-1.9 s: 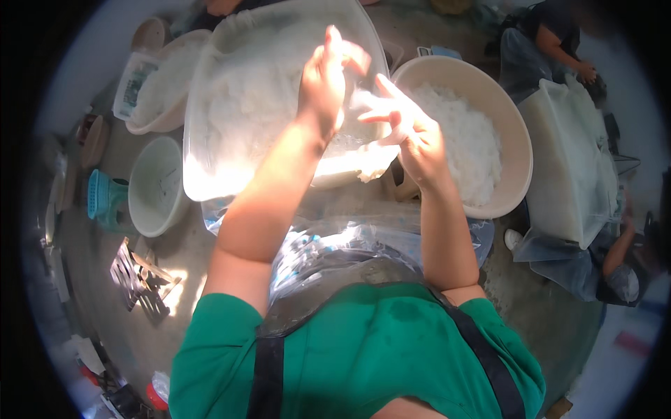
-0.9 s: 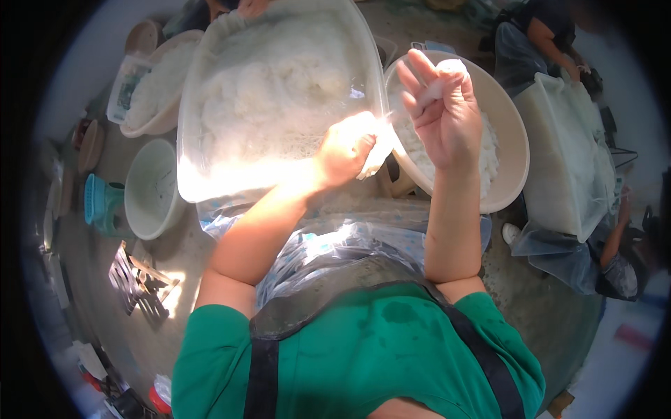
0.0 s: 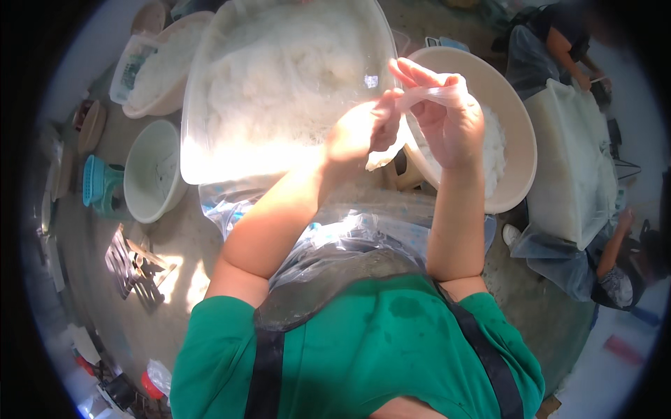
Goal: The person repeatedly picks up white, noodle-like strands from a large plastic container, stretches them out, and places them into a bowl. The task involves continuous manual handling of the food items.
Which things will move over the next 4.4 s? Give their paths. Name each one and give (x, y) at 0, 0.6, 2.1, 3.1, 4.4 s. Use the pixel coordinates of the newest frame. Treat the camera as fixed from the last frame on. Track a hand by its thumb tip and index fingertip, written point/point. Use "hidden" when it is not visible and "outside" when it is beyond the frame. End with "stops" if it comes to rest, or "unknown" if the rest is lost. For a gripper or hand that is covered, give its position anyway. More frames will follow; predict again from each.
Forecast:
bunch of white noodle strands: (425, 95) (429, 99) (367, 103) (429, 87) (424, 98)
left hand: (392, 95)/(410, 115) (388, 117)/(399, 122) (394, 118)/(392, 112) (379, 40)/outside (401, 106)/(407, 116)
right hand: (446, 80)/(422, 75) (487, 81)/(473, 72) (368, 94)/(357, 91) (464, 71)/(468, 56) (426, 86)/(409, 95)

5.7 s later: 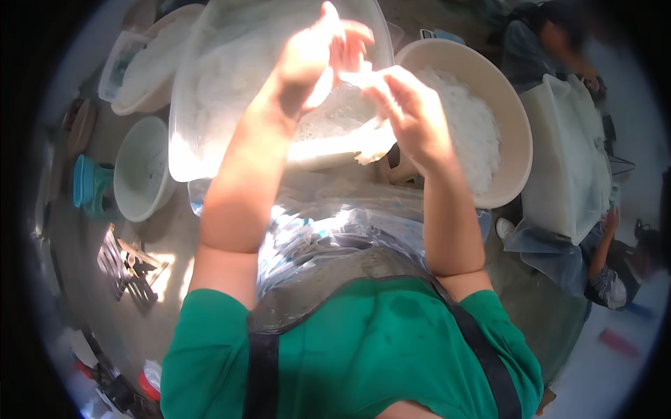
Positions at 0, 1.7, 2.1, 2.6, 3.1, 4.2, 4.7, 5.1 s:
bunch of white noodle strands: (359, 79) (360, 90) (368, 100) (354, 105) (362, 86) (396, 74) (376, 77) (403, 81)
left hand: (342, 23)/(372, 34) (342, 71)/(352, 87) (353, 98)/(350, 109) (301, 57)/(324, 79) (375, 52)/(363, 66) (385, 86)/(396, 96) (394, 74)/(398, 71) (392, 96)/(405, 107)
right hand: (370, 89)/(371, 86) (363, 61)/(365, 61) (390, 59)/(383, 65) (379, 62)/(389, 68) (350, 97)/(340, 63) (410, 52)/(386, 49) (383, 65)/(369, 61) (417, 67)/(387, 68)

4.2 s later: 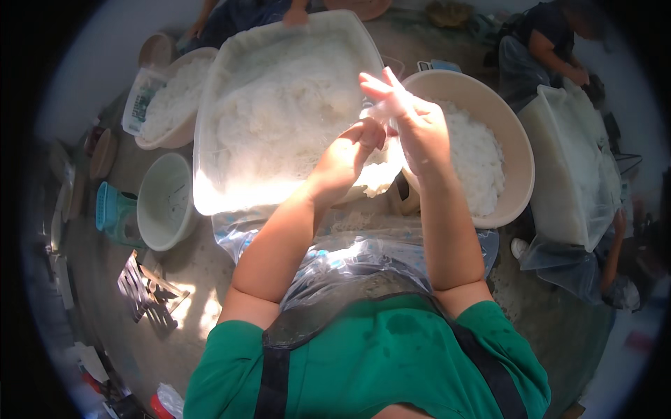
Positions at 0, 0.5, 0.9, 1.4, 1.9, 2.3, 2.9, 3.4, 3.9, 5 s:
bunch of white noodle strands: (380, 112) (363, 117) (385, 118) (365, 132) (376, 125) (376, 123) (437, 111) (382, 150) (363, 140) (361, 131)
left hand: (372, 124)/(384, 132) (377, 113)/(384, 108) (378, 133)/(392, 141) (360, 133)/(357, 148) (321, 114)/(322, 116) (370, 152)/(365, 114) (320, 99)/(330, 108) (318, 195)/(324, 192) (356, 152)/(351, 147) (352, 134)/(350, 138)
right hand: (386, 91)/(367, 91) (364, 107)/(354, 104) (394, 104)/(371, 108) (373, 144)/(371, 138) (380, 131)/(370, 135) (373, 126)/(370, 126) (461, 101)/(447, 89) (362, 147)/(361, 139) (340, 130)/(336, 104) (362, 148)/(362, 145)

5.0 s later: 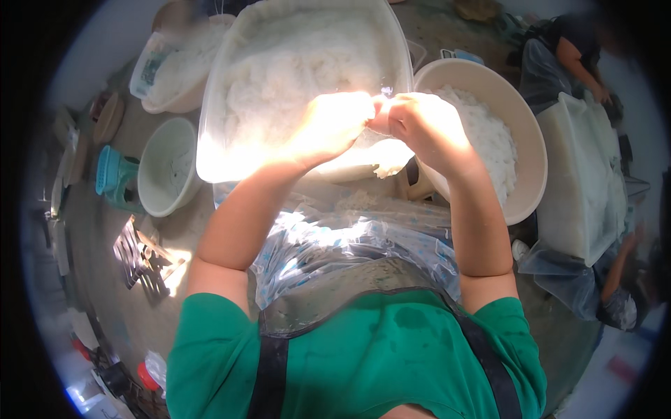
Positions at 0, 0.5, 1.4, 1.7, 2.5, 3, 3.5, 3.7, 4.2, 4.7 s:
bunch of white noodle strands: (382, 107) (416, 109) (490, 93) (358, 127) (348, 78) (356, 135) (368, 112) (372, 107) (378, 121) (359, 110)
left hand: (372, 110)/(369, 114) (377, 159)/(382, 125) (362, 118)/(364, 124) (324, 60)/(337, 52) (268, 118)/(272, 120) (281, 126)/(274, 127) (270, 122)/(272, 125) (288, 122)/(298, 129) (371, 118)/(362, 121) (384, 130)/(379, 120)
right hand: (381, 125)/(381, 123) (410, 119)/(407, 114) (497, 89)/(487, 72) (359, 167)/(361, 156) (418, 25)/(413, 12) (357, 134)/(359, 135) (356, 104)/(358, 104) (373, 100)/(371, 97) (366, 124)/(359, 101) (360, 98)/(350, 97)

